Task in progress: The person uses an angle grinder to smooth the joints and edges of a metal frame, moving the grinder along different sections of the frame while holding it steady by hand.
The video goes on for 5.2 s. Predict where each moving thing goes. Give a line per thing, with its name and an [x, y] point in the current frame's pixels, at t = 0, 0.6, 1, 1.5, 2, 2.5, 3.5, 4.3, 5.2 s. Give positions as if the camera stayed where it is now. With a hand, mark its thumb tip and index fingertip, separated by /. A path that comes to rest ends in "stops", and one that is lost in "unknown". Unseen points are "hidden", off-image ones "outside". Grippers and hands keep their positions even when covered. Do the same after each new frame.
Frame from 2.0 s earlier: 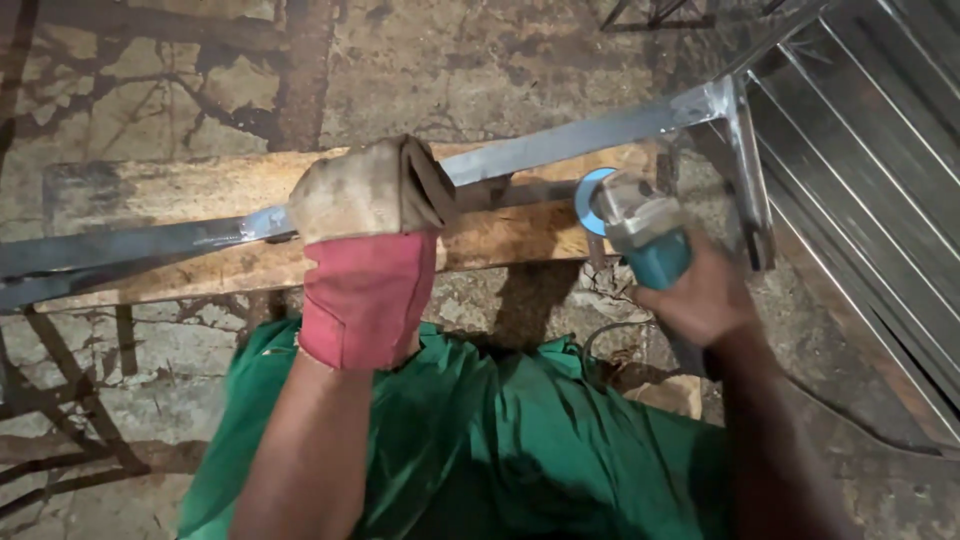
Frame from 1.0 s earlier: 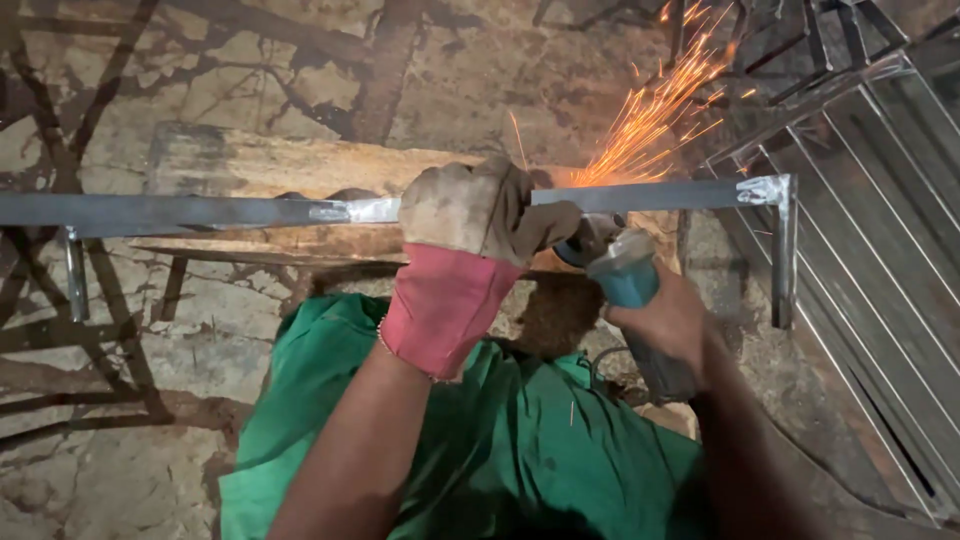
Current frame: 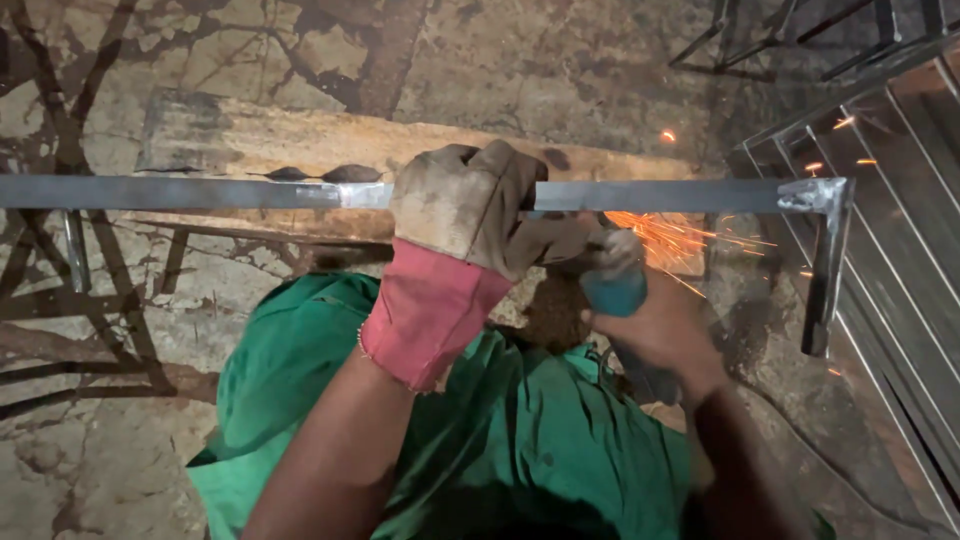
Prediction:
teal angle grinder with blue disc: [614, 289] [618, 286] [631, 283] [611, 282] [649, 274] [670, 262] [727, 269] [699, 250] [704, 243]
X-shaped welded metal frame: [348, 195] [344, 198] [344, 196] [332, 202] [339, 204] [344, 205] [382, 216] [359, 185] [358, 187]
left hand: [562, 229]/[532, 184] [559, 230]/[531, 182] [573, 242]/[526, 191] [554, 235]/[519, 194] [566, 249]/[518, 204] [567, 266]/[522, 199] [621, 257]/[573, 148] [624, 198]/[617, 129] [599, 179]/[610, 126]
right hand: [590, 321]/[618, 275] [596, 318]/[623, 284] [606, 315]/[626, 278] [587, 313]/[615, 271] [617, 300]/[644, 257] [640, 283]/[679, 242] [695, 299]/[751, 258] [692, 267]/[727, 239] [702, 282]/[736, 243]

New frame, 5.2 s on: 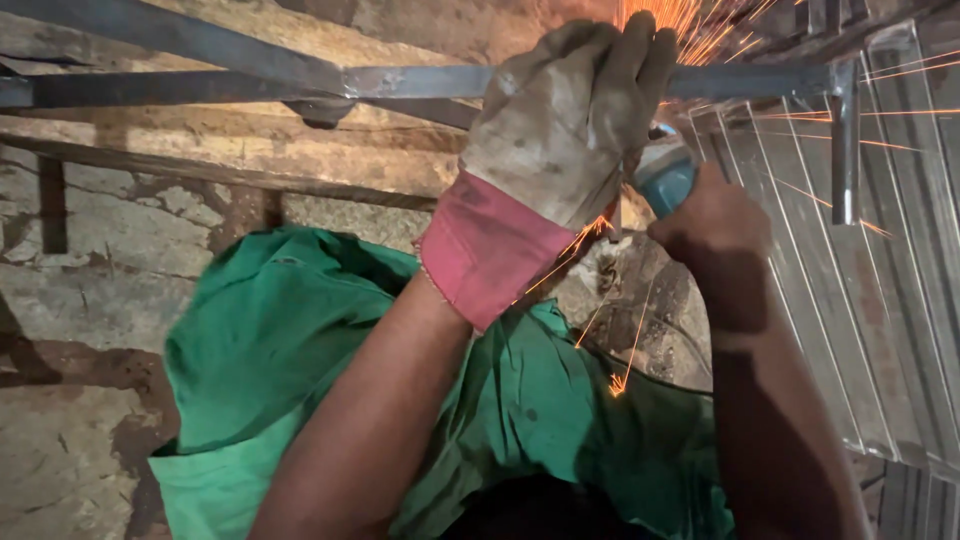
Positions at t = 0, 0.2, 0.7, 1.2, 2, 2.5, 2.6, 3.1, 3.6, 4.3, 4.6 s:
teal angle grinder with blue disc: [667, 186] [664, 179] [678, 188] [688, 182] [683, 181] [686, 182] [688, 178] [715, 179] [714, 176] [715, 186] [706, 178]
left hand: [632, 97]/[660, 33] [630, 106]/[661, 26] [612, 100]/[669, 26] [593, 105]/[644, 38] [618, 108]/[641, 79] [678, 295]/[700, 275] [685, 298]/[706, 279] [676, 325]/[702, 302] [670, 330]/[700, 303] unknown
right hand: [664, 224]/[695, 188] [669, 203]/[697, 178] [658, 220]/[691, 184] [680, 219]/[717, 180] [651, 214]/[682, 186] [663, 229]/[692, 205] [665, 233]/[680, 228] [682, 217]/[750, 186] [683, 219]/[756, 181] [684, 226]/[751, 184] [675, 214]/[744, 175]

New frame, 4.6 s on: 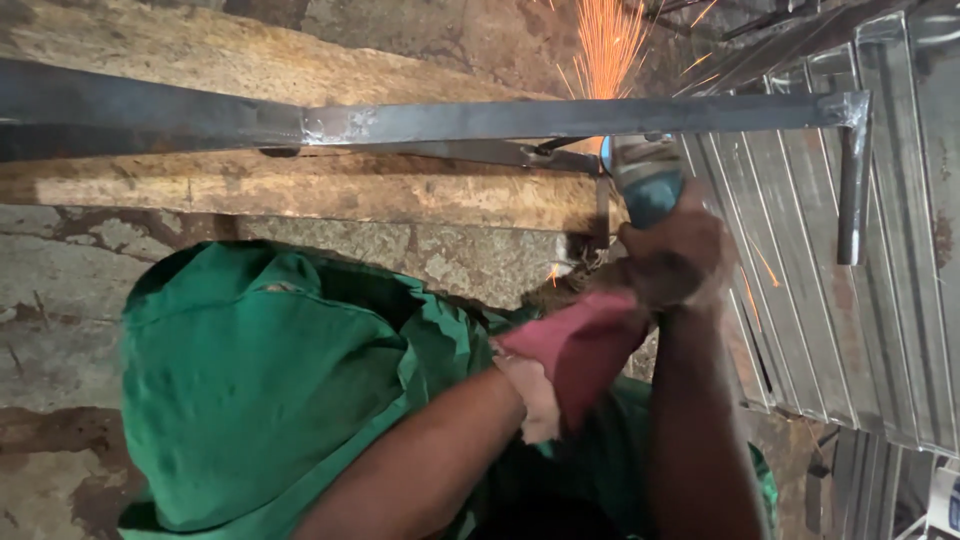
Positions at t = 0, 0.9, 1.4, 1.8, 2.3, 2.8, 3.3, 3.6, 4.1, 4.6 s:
right hand: [622, 232]/[685, 198] [625, 234]/[673, 181] [632, 249]/[689, 216] [631, 245]/[683, 212] [633, 245]/[692, 205] [637, 243]/[695, 202] [635, 242]/[691, 203] [630, 240]/[686, 206] [634, 233]/[688, 192] [630, 238]/[673, 204]

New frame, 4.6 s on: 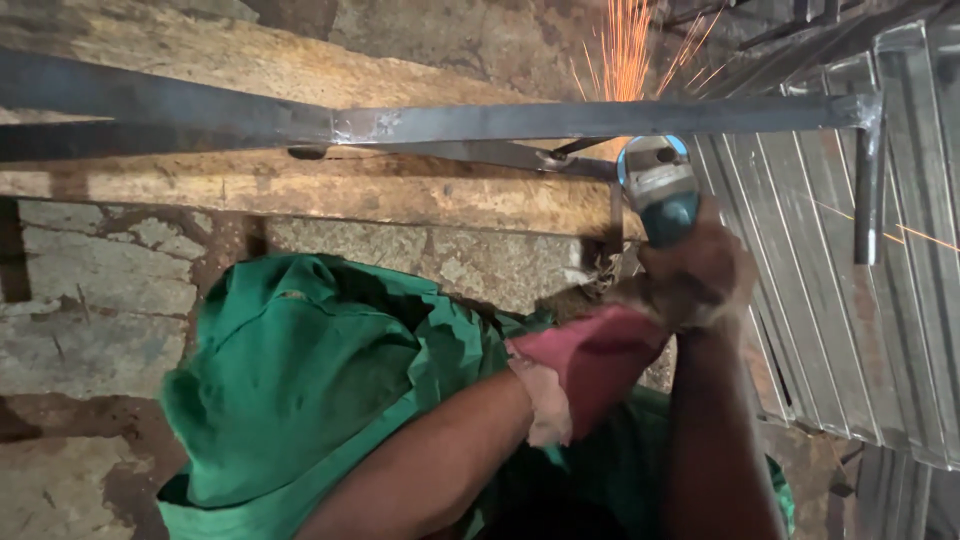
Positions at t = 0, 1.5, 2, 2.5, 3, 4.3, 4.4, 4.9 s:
left hand: [603, 410]/[666, 323] [599, 408]/[669, 315] [603, 405]/[670, 303] [604, 406]/[670, 299] [606, 393]/[666, 285] [585, 417]/[668, 329] [587, 416]/[666, 331] [595, 411]/[669, 328]
right hand: [644, 252]/[688, 219] [642, 233]/[693, 191] [638, 248]/[690, 215] [642, 241]/[691, 209] [639, 229]/[682, 193] [640, 241]/[693, 193] [643, 236]/[694, 188] [638, 242]/[685, 192]

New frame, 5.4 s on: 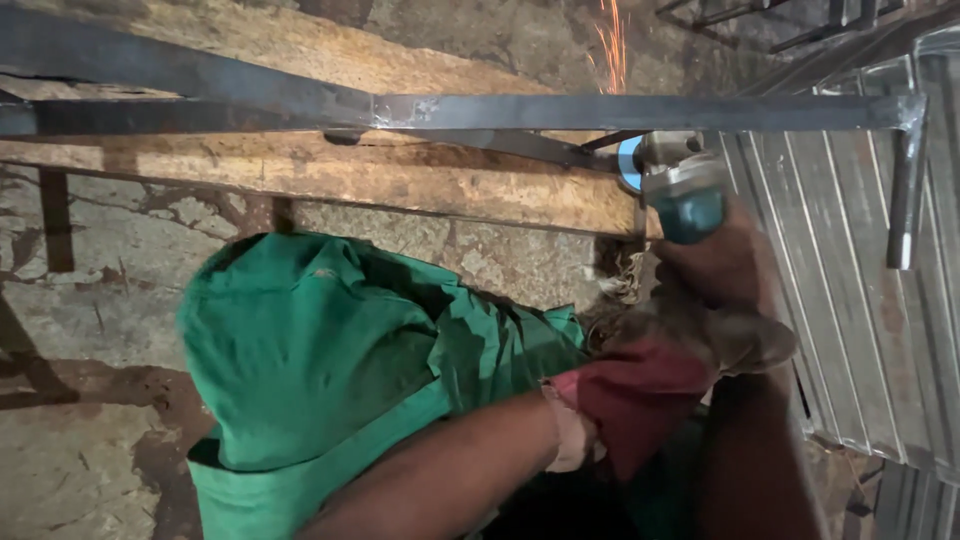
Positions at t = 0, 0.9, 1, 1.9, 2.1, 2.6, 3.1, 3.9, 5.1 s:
teal angle grinder with blue disc: [690, 213] [687, 201] [695, 206] [711, 229] [714, 228] [716, 212] [709, 231] [712, 221] [687, 213]
left hand: [629, 428]/[710, 361] [640, 447]/[716, 393] [645, 443]/[718, 388] [648, 451]/[709, 403] [647, 450]/[706, 402] [648, 447]/[699, 403] [657, 443]/[700, 402] [672, 432]/[704, 392] [677, 472]/[696, 444]
right hand: [655, 240]/[690, 202] [644, 228]/[684, 192] [651, 230]/[690, 201] [679, 260]/[739, 230] [682, 262]/[743, 237] [692, 248]/[742, 213] [683, 264]/[732, 233] [682, 254]/[742, 223] [655, 244]/[670, 214]

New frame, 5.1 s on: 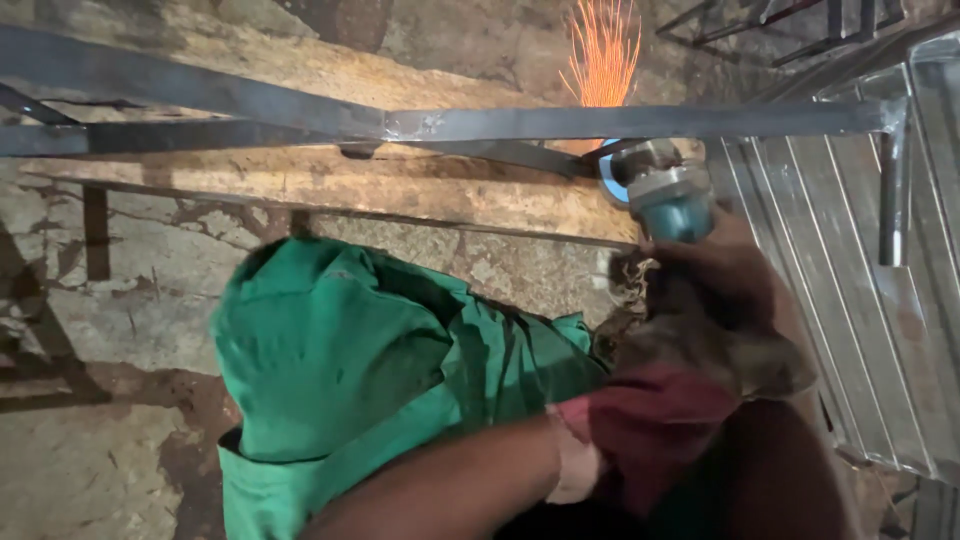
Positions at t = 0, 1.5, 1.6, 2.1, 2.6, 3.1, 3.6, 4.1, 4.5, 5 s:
teal angle grinder with blue disc: [677, 218] [742, 292] [753, 320] [740, 329] [757, 323] [745, 328] [719, 304] [730, 326] [740, 326] [650, 307]
X-shaped welded metal frame: [386, 125] [391, 72] [394, 54] [359, 68] [365, 77] [381, 72] [341, 108] [437, 95] [473, 45] [484, 33]
left hand: [692, 471]/[709, 442] [628, 143]/[608, 116] [602, 65]/[576, 44] [546, 63]/[532, 32] [421, 284]/[451, 294] [539, 382]/[535, 366] [555, 378]/[548, 361] [548, 372]/[539, 356] [531, 390]/[521, 372] [526, 394]/[514, 376]
right hand: [649, 249]/[660, 220] [714, 321]/[725, 310] [717, 332]/[730, 318] [707, 344]/[721, 340] [732, 341]/[737, 323] [722, 329]/[732, 316] [694, 314]/[700, 307] [703, 332]/[714, 326] [710, 333]/[735, 319] [627, 338]/[666, 295]

